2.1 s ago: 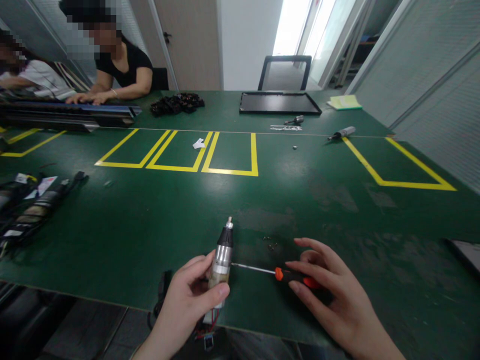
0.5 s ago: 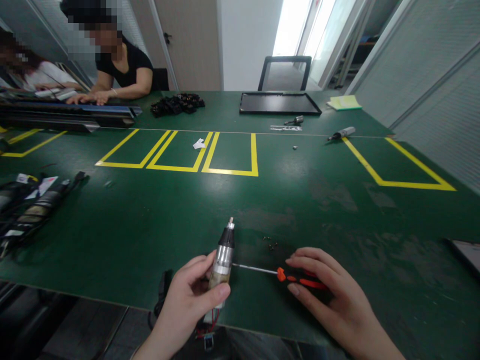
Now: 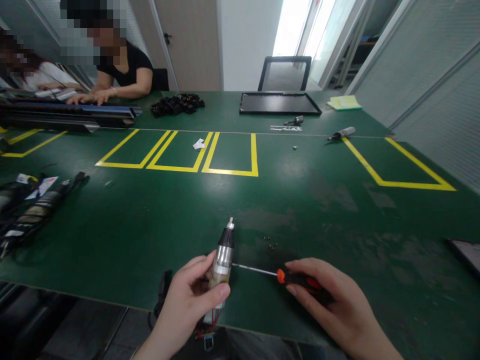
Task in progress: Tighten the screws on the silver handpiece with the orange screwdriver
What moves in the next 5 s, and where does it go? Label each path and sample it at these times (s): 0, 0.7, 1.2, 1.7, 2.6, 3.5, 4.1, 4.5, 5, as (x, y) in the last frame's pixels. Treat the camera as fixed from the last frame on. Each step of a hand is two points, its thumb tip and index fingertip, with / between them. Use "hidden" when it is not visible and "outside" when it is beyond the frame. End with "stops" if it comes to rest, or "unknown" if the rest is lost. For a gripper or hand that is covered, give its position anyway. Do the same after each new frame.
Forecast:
right hand: (292, 283)/(286, 269) (288, 280)/(287, 274) (296, 280)/(291, 267) (299, 277)/(292, 259) (298, 277)/(289, 251) (294, 278)/(286, 255) (291, 280)/(279, 275) (291, 281)/(279, 274) (293, 279)/(286, 276)

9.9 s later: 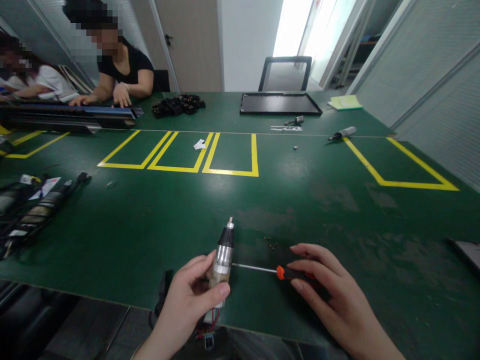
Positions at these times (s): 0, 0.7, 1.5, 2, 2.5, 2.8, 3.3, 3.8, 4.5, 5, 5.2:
right hand: (295, 276)/(286, 270) (298, 276)/(285, 261) (296, 275)/(285, 267) (296, 274)/(287, 260) (297, 275)/(293, 273) (295, 276)/(286, 268) (290, 280)/(286, 264) (288, 279)/(288, 273) (294, 277)/(287, 275) (295, 275)/(283, 259) (297, 278)/(286, 261)

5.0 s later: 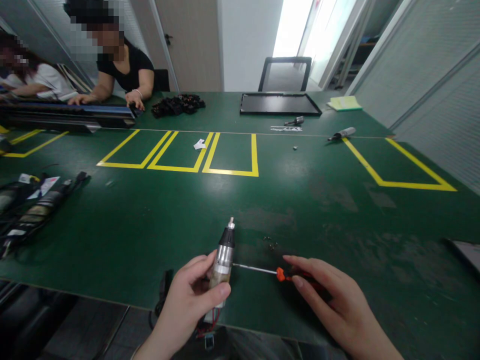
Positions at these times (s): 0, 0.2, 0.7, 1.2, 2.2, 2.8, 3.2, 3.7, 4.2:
right hand: (296, 275)/(284, 259) (297, 278)/(286, 261) (291, 280)/(282, 273) (294, 274)/(287, 260) (294, 278)/(286, 271) (289, 282)/(281, 271) (292, 280)/(285, 272) (293, 285)/(283, 259) (295, 277)/(287, 259)

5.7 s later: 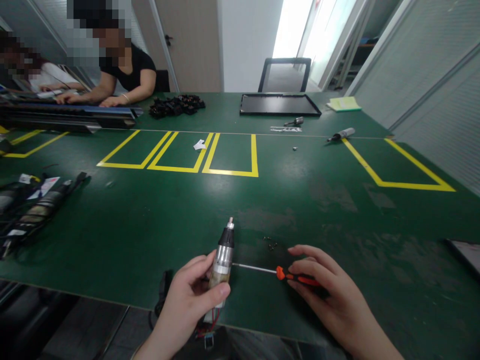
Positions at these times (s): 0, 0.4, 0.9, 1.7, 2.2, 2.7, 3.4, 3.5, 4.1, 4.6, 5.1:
right hand: (294, 274)/(288, 275) (294, 275)/(285, 273) (293, 276)/(281, 269) (292, 278)/(280, 271) (290, 276)/(281, 267) (297, 276)/(285, 263) (296, 272)/(281, 264) (296, 273)/(282, 263) (293, 277)/(283, 270) (299, 273)/(286, 262) (294, 277)/(284, 267)

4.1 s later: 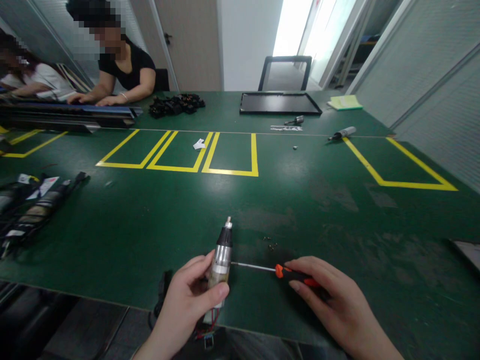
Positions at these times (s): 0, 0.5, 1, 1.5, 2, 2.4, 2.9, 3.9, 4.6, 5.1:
right hand: (293, 278)/(283, 270) (300, 273)/(287, 262) (294, 277)/(284, 268) (298, 273)/(286, 271) (294, 277)/(286, 268) (290, 277)/(282, 265) (291, 280)/(280, 265) (294, 275)/(282, 260) (292, 277)/(282, 262) (294, 281)/(287, 265)

